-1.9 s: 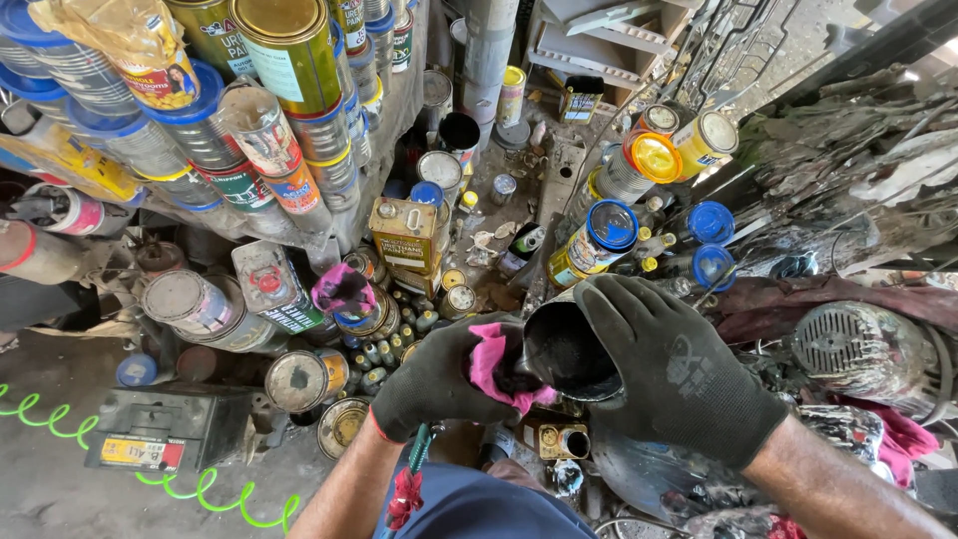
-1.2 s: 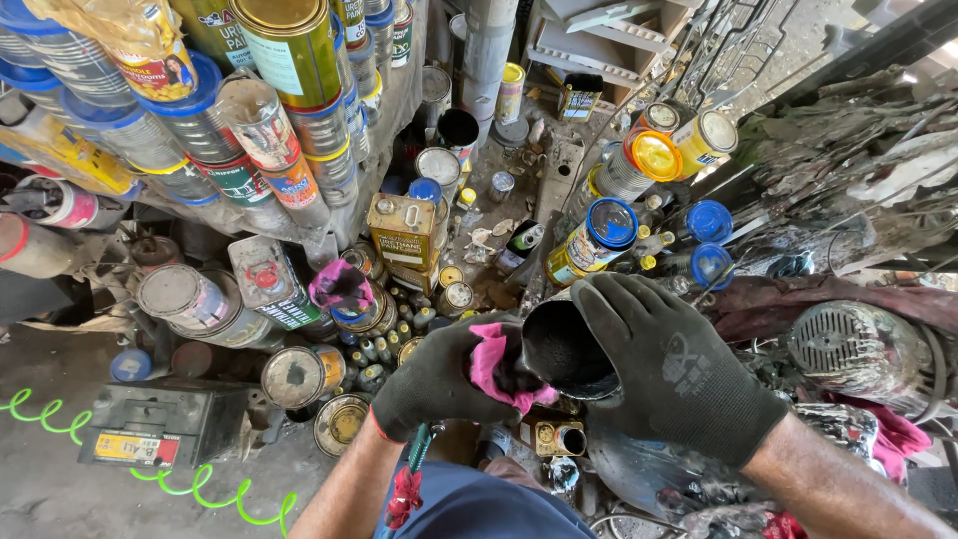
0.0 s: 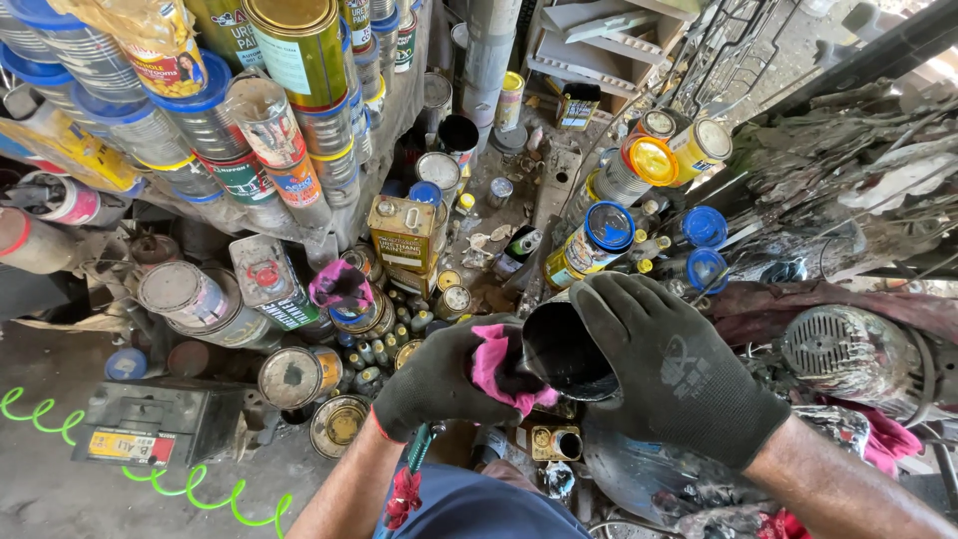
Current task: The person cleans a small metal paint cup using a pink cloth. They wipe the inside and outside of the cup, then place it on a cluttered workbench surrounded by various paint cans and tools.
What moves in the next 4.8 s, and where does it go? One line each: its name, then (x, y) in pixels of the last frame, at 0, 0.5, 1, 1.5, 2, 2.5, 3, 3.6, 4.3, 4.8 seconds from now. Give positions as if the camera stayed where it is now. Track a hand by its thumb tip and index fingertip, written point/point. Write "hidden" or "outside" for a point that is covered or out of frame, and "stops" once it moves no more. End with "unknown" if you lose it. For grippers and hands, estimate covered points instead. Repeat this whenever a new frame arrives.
small open tin of black paint: (573, 350) (576, 353) (581, 357) (587, 355) (595, 354) (597, 355) (601, 354) (604, 351) (613, 351) (626, 354)
paint-stained pink cloth: (507, 368) (507, 371) (510, 372) (517, 375) (525, 377) (526, 378) (527, 375) (531, 373) (540, 371) (550, 372)
spray gun with metal paint cup: (495, 383) (495, 386) (498, 387) (504, 390) (509, 392) (511, 393) (513, 390) (517, 387) (526, 385) (536, 386)
left hand: (513, 417)/(530, 336) (512, 418)/(529, 340) (510, 423)/(529, 343) (512, 419)/(526, 345) (515, 425)/(534, 350) (518, 424)/(538, 350) (520, 421)/(539, 347) (525, 418)/(548, 356) (534, 415)/(557, 353) (545, 413)/(562, 350)
right hand: (593, 408)/(585, 287) (594, 413)/(587, 289) (603, 415)/(592, 290) (609, 412)/(601, 294) (610, 412)/(606, 292) (612, 411)/(606, 291) (612, 414)/(609, 291) (618, 418)/(612, 290) (635, 422)/(620, 290) (643, 420)/(635, 298)

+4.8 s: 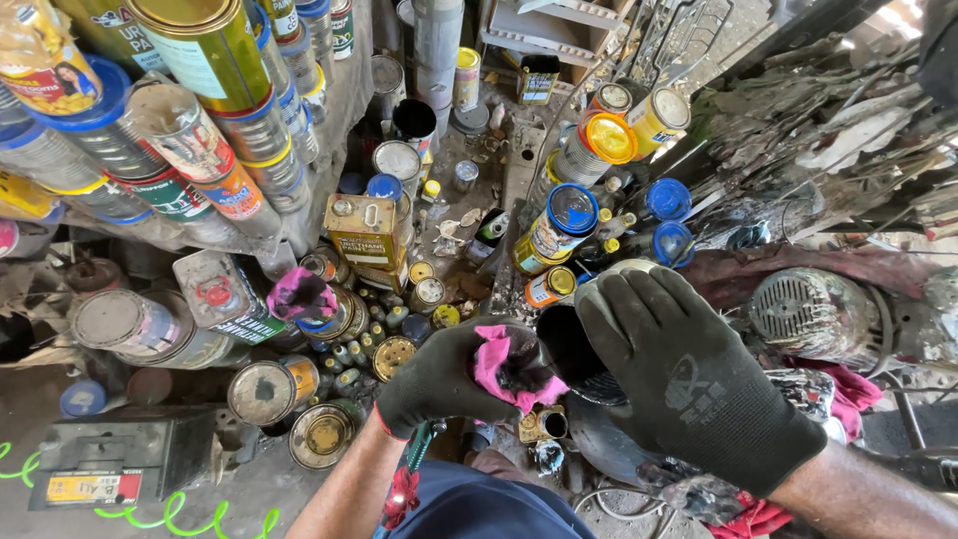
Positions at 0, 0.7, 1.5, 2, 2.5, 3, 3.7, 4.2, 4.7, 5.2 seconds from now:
small open tin of black paint: (590, 346) (602, 353) (618, 359) (619, 360) (619, 362) (615, 368) (608, 357) (641, 353) (561, 356) (617, 343)
paint-stained pink cloth: (518, 368) (527, 374) (540, 380) (542, 381) (545, 383) (533, 381) (491, 355) (512, 361) (499, 351) (513, 356)
spray gun with metal paint cup: (504, 383) (513, 389) (526, 394) (527, 395) (530, 397) (520, 395) (475, 377) (493, 379) (482, 370) (495, 373)
left hand: (516, 410)/(529, 344) (523, 418)/(542, 350) (538, 427)/(560, 364) (537, 427)/(558, 367) (538, 427)/(558, 359) (534, 427)/(550, 356) (496, 405)/(512, 338) (506, 406)/(521, 332) (495, 402)/(509, 325) (500, 404)/(519, 331)
right hand: (612, 410)/(594, 290) (607, 396)/(602, 299) (635, 400)/(611, 307) (635, 394)/(610, 308) (637, 404)/(609, 312) (610, 418)/(639, 313) (574, 389)/(652, 332) (616, 391)/(688, 310) (539, 373)/(584, 342) (594, 376)/(657, 310)

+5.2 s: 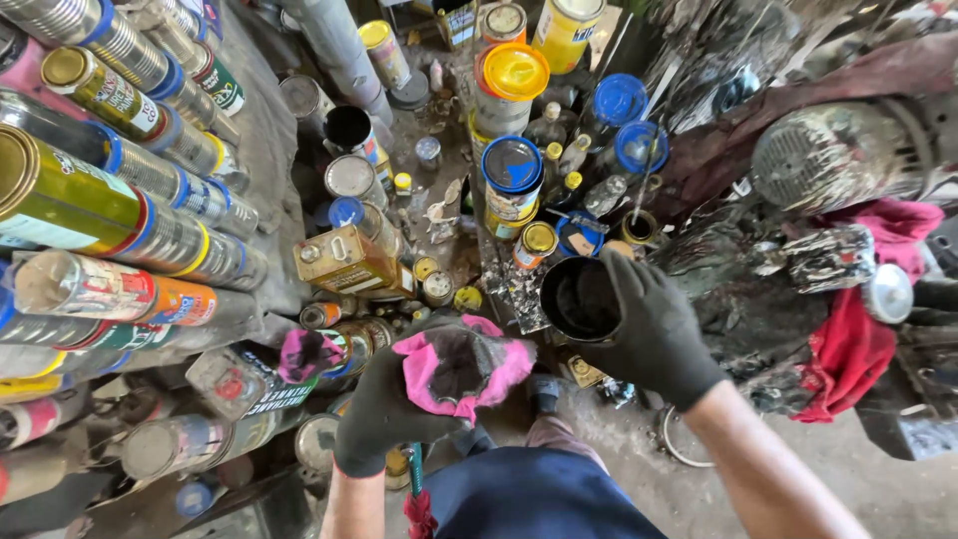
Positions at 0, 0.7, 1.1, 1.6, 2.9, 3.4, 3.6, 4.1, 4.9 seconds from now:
small open tin of black paint: (581, 298) (512, 365) (488, 380) (521, 336) (558, 291) (554, 294) (546, 293) (545, 269) (545, 269)
paint-stained pink cloth: (463, 367) (493, 371) (494, 376) (470, 373) (447, 360) (450, 360) (448, 357) (452, 339) (531, 319)
spray gun with metal paint cup: (449, 392) (481, 393) (483, 397) (459, 399) (435, 385) (438, 384) (435, 381) (441, 367) (505, 353)
left hand: (463, 424)/(463, 336) (501, 417)/(503, 331) (506, 422)/(502, 336) (477, 429)/(476, 340) (454, 409)/(458, 343) (456, 410)/(460, 339) (452, 413)/(456, 339) (462, 396)/(462, 311) (531, 372)/(529, 282)
right hand: (571, 340)/(609, 248) (564, 370)/(512, 296) (553, 378)/(511, 301) (569, 350)/(605, 246) (523, 323)/(579, 290) (522, 320)/(566, 303) (523, 331)/(531, 316) (503, 365)/(499, 366) (451, 442)/(446, 428)

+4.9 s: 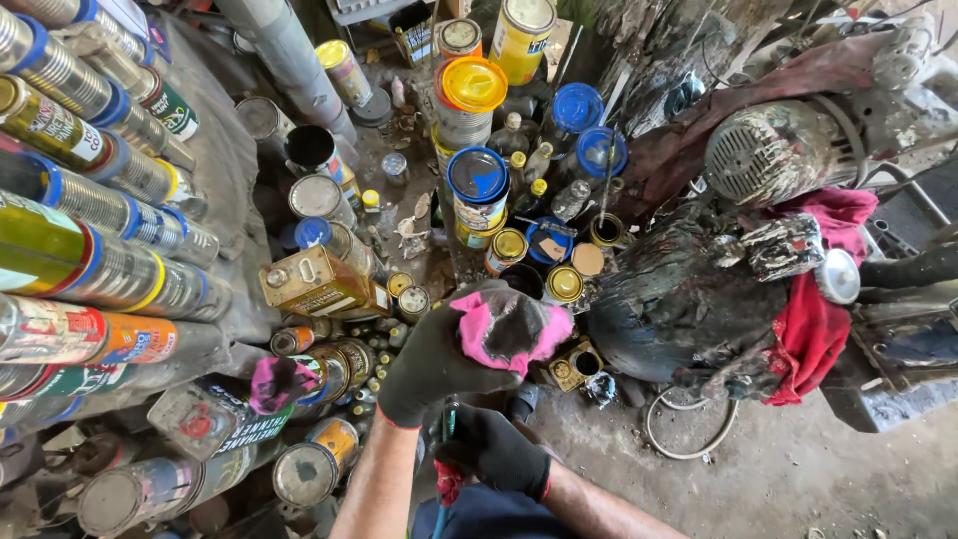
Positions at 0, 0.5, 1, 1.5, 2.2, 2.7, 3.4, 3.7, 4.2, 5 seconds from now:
paint-stained pink cloth: (510, 328) (519, 327) (515, 323) (494, 323) (494, 327) (505, 330) (513, 301) (517, 284) (533, 274) (550, 303)
spray gun with metal paint cup: (488, 362) (489, 354) (487, 350) (469, 348) (472, 346) (483, 347) (471, 345) (462, 335) (458, 322) (443, 337)
left hand: (514, 381)/(506, 291) (500, 388)/(468, 272) (481, 404)/(462, 343) (470, 371)/(443, 332) (461, 371)/(440, 333) (470, 375)/(448, 338) (467, 366)/(442, 331) (465, 360)/(437, 324) (443, 360)/(423, 321) (424, 374)/(406, 343)
right hand: (440, 457)/(434, 443) (453, 440)/(451, 426) (455, 434)/(448, 418) (449, 439)/(440, 427) (519, 413)/(502, 393) (540, 292)/(533, 288) (558, 274)/(550, 266) (571, 277)/(562, 264) (587, 262)/(578, 253) (580, 298)/(571, 289)

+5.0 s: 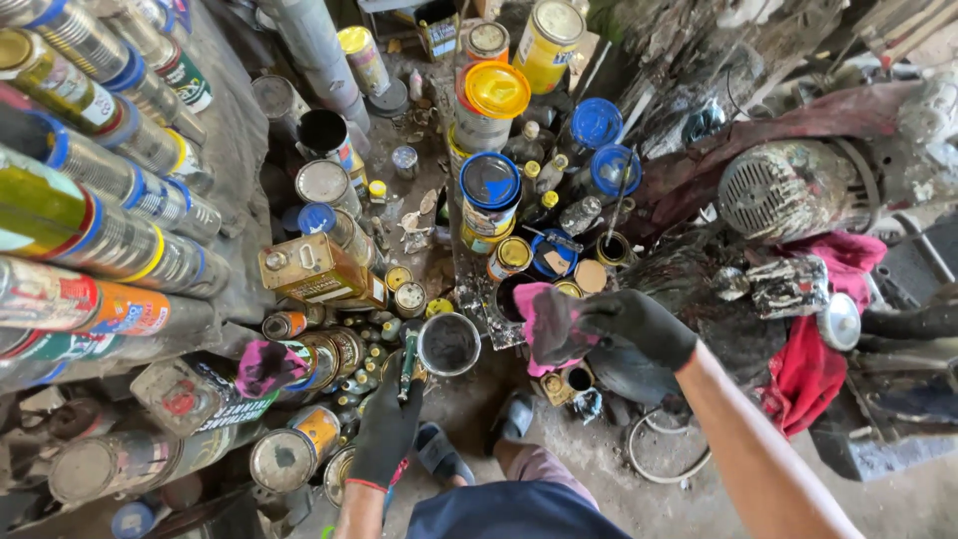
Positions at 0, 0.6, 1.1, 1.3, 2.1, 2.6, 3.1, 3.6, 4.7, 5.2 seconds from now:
paint-stained pink cloth: (552, 325) (499, 293) (505, 293) (506, 289) (495, 279) stops
spray gun with metal paint cup: (442, 347) (435, 362) (445, 352) (452, 342) (460, 347) (474, 370) (502, 398) (475, 475) outside outside
round silver paint cup lid: (840, 322) (840, 322) (840, 322) (840, 322) (840, 322) (809, 311) (892, 304) (509, 516) outside outside
left hand: (418, 383)/(403, 349) (417, 400)/(392, 372) (426, 387)/(402, 359) (434, 377)/(410, 349) (450, 378)/(428, 350) (489, 382)/(468, 347) (479, 427)/(455, 394) (445, 522)/(416, 479) outside outside
right hand: (584, 324)/(575, 314) (504, 277)/(509, 271) (517, 268)/(524, 262) (520, 262)/(525, 265) (614, 295)/(630, 269) (799, 316)/(822, 312) (854, 308)/(949, 284) outside/(466, 504) outside outside

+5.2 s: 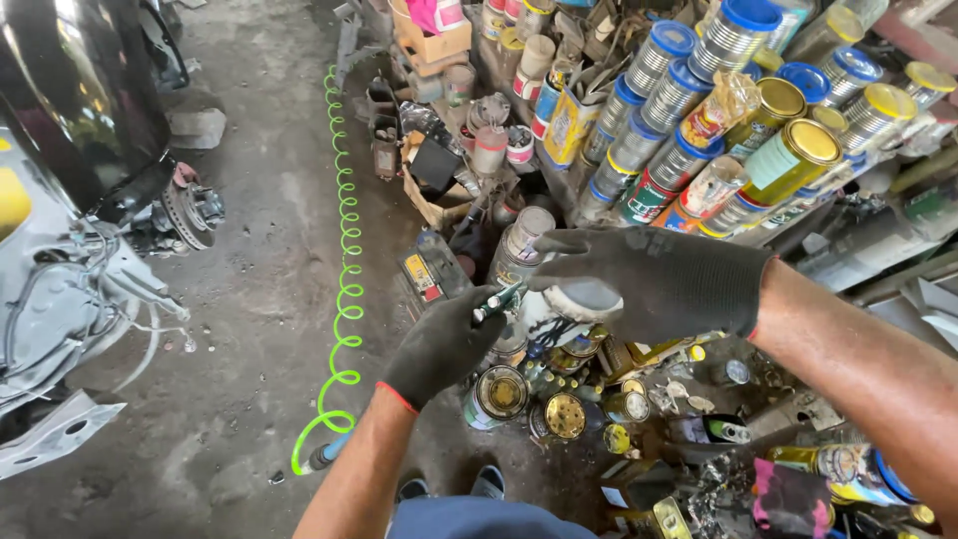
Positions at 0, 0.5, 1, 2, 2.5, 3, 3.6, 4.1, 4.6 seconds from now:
spray gun with metal paint cup: (545, 314) (545, 338) (540, 335) (511, 312) (478, 297) (444, 276) (467, 282) (381, 140) (345, 42)
round silver paint cup lid: (581, 295) (579, 325) (571, 322) (535, 294) (489, 263) (430, 228) (488, 244) (375, 84) (357, 28)
left hand: (500, 319)/(499, 292) (496, 343)/(497, 327) (495, 341)/(498, 318) (477, 329)/(477, 299) (443, 319)/(439, 295) (416, 301)/(417, 312) (444, 284)/(445, 268) (364, 143)/(363, 125) (327, 55)/(315, 37)
right hand: (610, 327)/(524, 278) (611, 363)/(523, 325) (596, 364)/(514, 293) (523, 337)/(492, 260) (449, 298)/(455, 213) (574, 317)/(575, 262) (482, 302)/(444, 221) (362, 110)/(347, 64) outside

